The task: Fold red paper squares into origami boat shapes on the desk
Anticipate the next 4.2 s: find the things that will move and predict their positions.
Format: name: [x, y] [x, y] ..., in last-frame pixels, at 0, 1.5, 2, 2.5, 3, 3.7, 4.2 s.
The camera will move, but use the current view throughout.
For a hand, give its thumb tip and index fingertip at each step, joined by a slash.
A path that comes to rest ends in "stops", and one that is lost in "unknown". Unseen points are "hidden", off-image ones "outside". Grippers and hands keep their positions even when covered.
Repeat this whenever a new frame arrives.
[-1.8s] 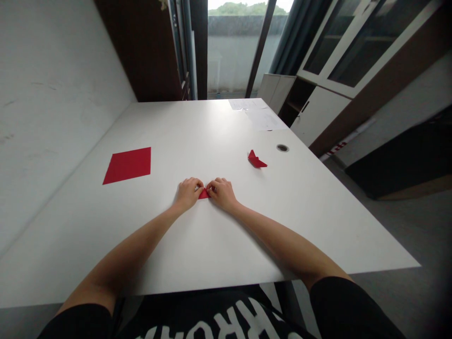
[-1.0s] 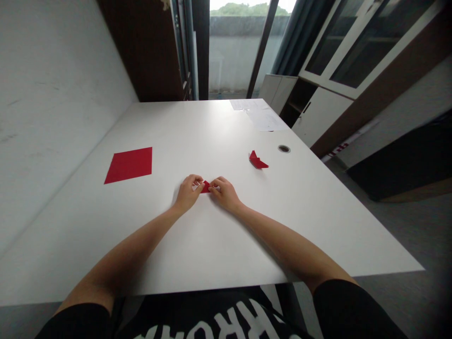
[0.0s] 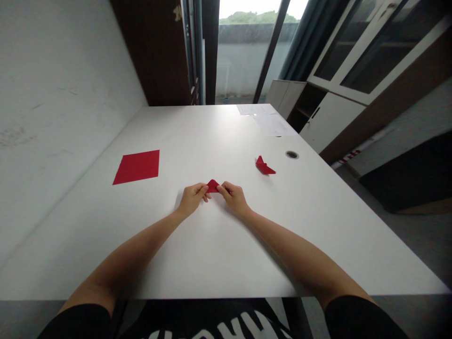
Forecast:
small folded red origami paper: [213, 186] [210, 191] [211, 191] [210, 182] [209, 181] [218, 196] [217, 200]
left hand: [208, 186]/[211, 189] [207, 184]/[202, 195] [210, 187]/[206, 192] [207, 184]/[206, 189] [206, 183]/[206, 187] [213, 193]/[213, 196] [215, 195]/[214, 199]

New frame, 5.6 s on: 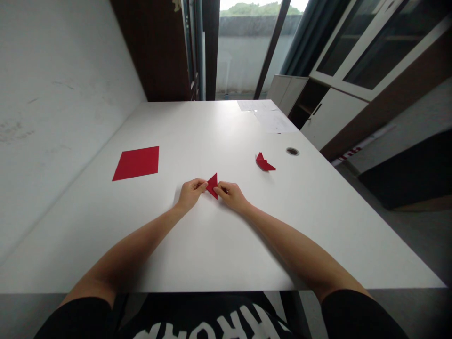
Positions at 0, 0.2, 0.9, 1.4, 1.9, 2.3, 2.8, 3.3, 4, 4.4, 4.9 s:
right hand: [215, 189]/[224, 195] [213, 190]/[222, 198] [215, 189]/[220, 199] [214, 192]/[217, 196] [213, 190]/[215, 194] [217, 190]/[215, 188] [218, 185]/[216, 183] [219, 184]/[218, 183] [211, 189]/[211, 183] [213, 187]/[215, 187] [213, 186]/[212, 190]

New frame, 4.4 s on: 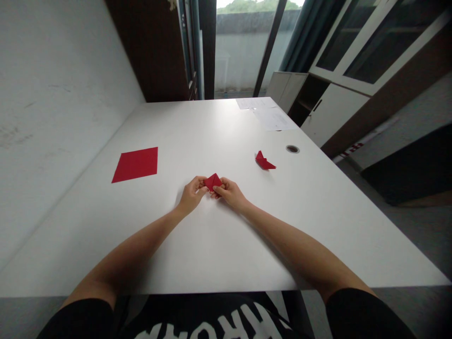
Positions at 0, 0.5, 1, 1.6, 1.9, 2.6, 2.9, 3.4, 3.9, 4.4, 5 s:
small folded red origami paper: [213, 183] [211, 183] [210, 183] [211, 184] [210, 184] [210, 189] [210, 192] stops
left hand: [208, 187]/[208, 182] [210, 186]/[205, 190] [211, 187]/[205, 190] [213, 189]/[208, 191] [214, 190]/[213, 192] [214, 196]/[210, 197] [213, 198]/[210, 199] [214, 197]/[210, 202] [214, 201]/[209, 205] [212, 196]/[210, 202] [210, 188]/[207, 195]
right hand: [213, 187]/[214, 187] [212, 186]/[211, 190] [215, 185]/[213, 192] [214, 185]/[216, 195] [216, 185]/[215, 196] [215, 185]/[221, 195] [214, 187]/[221, 197] [217, 184]/[224, 195] [215, 186]/[222, 194] [216, 183]/[224, 192] [213, 188]/[220, 196]

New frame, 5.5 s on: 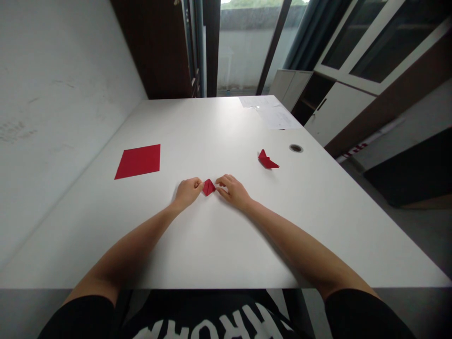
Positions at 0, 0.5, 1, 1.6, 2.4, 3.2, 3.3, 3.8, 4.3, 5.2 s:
left hand: [204, 184]/[202, 190] [204, 189]/[206, 188] [207, 192]/[205, 192] [207, 187]/[203, 191] [208, 190]/[209, 190] [208, 184]/[207, 179] [208, 184]/[208, 181] [207, 182]/[205, 178] [207, 179]/[209, 177] [206, 181]/[206, 181]

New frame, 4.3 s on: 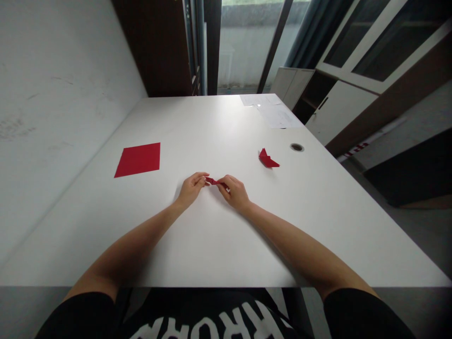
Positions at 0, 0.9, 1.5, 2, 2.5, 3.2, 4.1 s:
left hand: [207, 178]/[209, 176] [206, 180]/[206, 180] [209, 183]/[207, 185] [209, 183]/[209, 179] [211, 183]/[211, 186] [211, 184]/[209, 187] [208, 178]/[206, 182]
right hand: [219, 184]/[217, 187] [217, 188]/[215, 185] [218, 182]/[222, 186] [218, 181]/[217, 185] [215, 184]/[217, 189] [214, 188]/[220, 195] [211, 191]/[212, 191]

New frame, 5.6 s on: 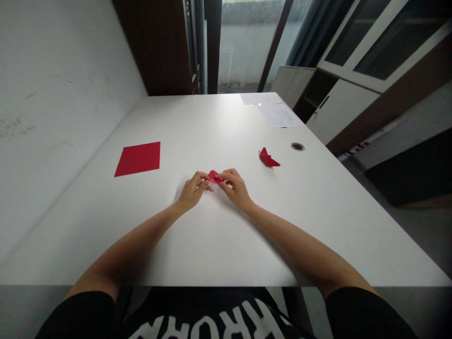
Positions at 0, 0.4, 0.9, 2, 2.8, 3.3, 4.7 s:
small folded red origami paper: [215, 177] [214, 178] [214, 180] [215, 181] [214, 183] [212, 182] [214, 191]
left hand: [209, 181]/[208, 180] [212, 184]/[210, 181] [212, 184]/[207, 186] [212, 182]/[207, 181] [213, 183]/[211, 189] [208, 178]/[209, 179] [212, 185]/[212, 187]
right hand: [219, 182]/[216, 177] [217, 183]/[216, 181] [218, 181]/[220, 185] [218, 180]/[217, 179] [216, 184]/[216, 189] [217, 184]/[218, 178] [214, 189]/[214, 190]

